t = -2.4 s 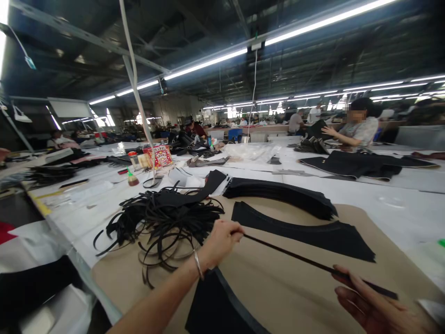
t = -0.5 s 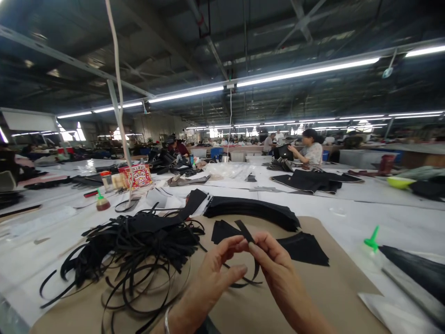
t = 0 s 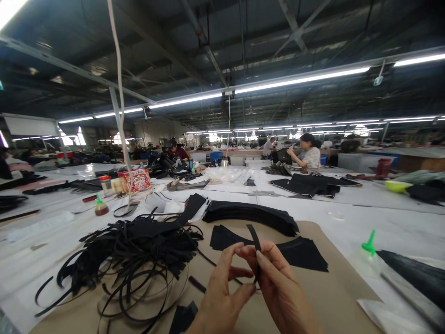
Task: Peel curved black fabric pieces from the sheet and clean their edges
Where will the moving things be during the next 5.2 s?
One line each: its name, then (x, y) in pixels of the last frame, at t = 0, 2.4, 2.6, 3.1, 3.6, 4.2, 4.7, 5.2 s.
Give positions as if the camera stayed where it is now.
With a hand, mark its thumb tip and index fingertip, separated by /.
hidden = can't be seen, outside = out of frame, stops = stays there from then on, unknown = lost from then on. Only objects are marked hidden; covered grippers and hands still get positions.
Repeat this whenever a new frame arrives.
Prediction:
thin black strip: (258, 260) (137, 283) (186, 298) (239, 260) (259, 284) outside outside outside
thin black strip: hidden (155, 307) (145, 309) (149, 294) (160, 264) hidden hidden hidden
left hand: (249, 288)/(243, 248) (138, 294)/(140, 295) (179, 325)/(181, 327) (150, 303)/(160, 291) (158, 264)/(156, 260) (240, 329)/(252, 313) outside outside

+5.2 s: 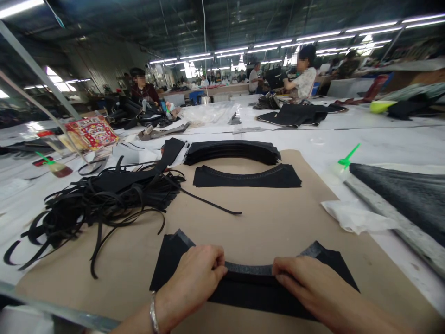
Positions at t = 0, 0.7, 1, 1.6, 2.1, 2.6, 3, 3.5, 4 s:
thin black strip: (249, 277) (247, 275) (244, 274) (238, 274) (238, 273) (237, 273) (237, 273) (240, 273) (245, 274)
left hand: (220, 267)/(222, 274) (219, 265)/(222, 270) (216, 263)/(218, 268) (211, 261)/(213, 267) (212, 263)/(214, 269) (212, 261)/(213, 268) (213, 261)/(214, 268) (213, 260)/(229, 254) (243, 292)/(256, 283)
right hand: (280, 273)/(282, 289) (276, 269)/(278, 283) (271, 270)/(273, 283) (264, 269)/(268, 283) (264, 269)/(268, 284) (263, 269)/(268, 285) (263, 270)/(265, 280) (264, 271)/(266, 276) (268, 272)/(269, 273)

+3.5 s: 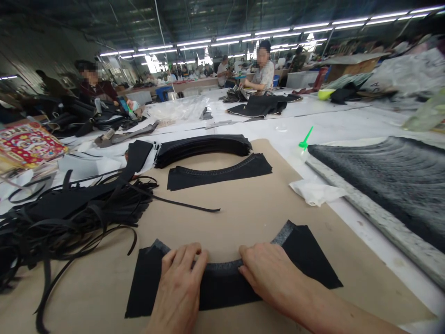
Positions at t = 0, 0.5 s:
left hand: (193, 267)/(210, 256) (227, 292)/(239, 277)

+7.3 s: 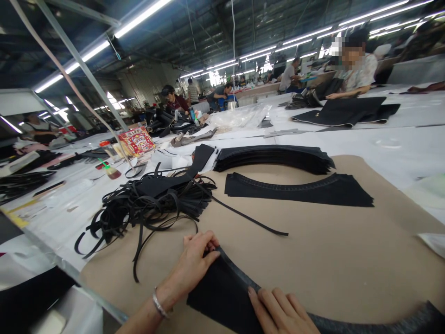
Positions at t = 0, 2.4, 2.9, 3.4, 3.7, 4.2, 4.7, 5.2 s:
curved black fabric piece: (245, 306) (242, 299) (239, 299) (235, 298) (225, 297) (222, 298) stops
left hand: (216, 253)/(217, 250) (202, 266)/(219, 258) (203, 268)/(220, 256) (208, 248)/(218, 243) (218, 256)/(228, 249) (217, 253)/(221, 260) (209, 254)/(221, 262) (203, 261)/(217, 264)

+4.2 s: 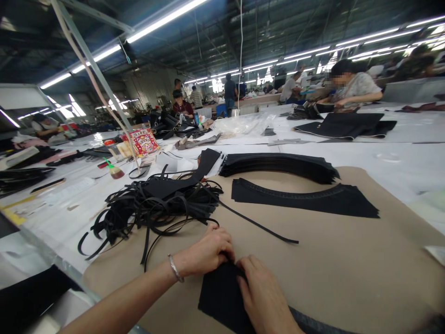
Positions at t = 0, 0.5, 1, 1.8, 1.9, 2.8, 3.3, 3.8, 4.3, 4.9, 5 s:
curved black fabric piece: (235, 306) (234, 309) (233, 309) (224, 304) (223, 303) (222, 300) (223, 301) (222, 299) (220, 298) (222, 294) (221, 294)
left hand: (228, 259)/(233, 266) (221, 259)/(234, 269) (216, 267)/(230, 270) (204, 270)/(224, 268) (204, 269)/(223, 266) (216, 247)/(215, 252) (213, 246)/(215, 251) (212, 245)/(214, 248) (209, 251)/(215, 250) (208, 265)/(218, 264) (207, 267)/(218, 265)
right hand: (247, 277)/(235, 273) (253, 295)/(233, 276) (250, 295)/(231, 269) (241, 279)/(225, 254) (241, 277)/(223, 252) (237, 279)/(224, 257) (236, 280)/(223, 256) (237, 279)/(221, 256) (236, 274)/(222, 254) (230, 257)/(222, 254) (228, 255)/(222, 254)

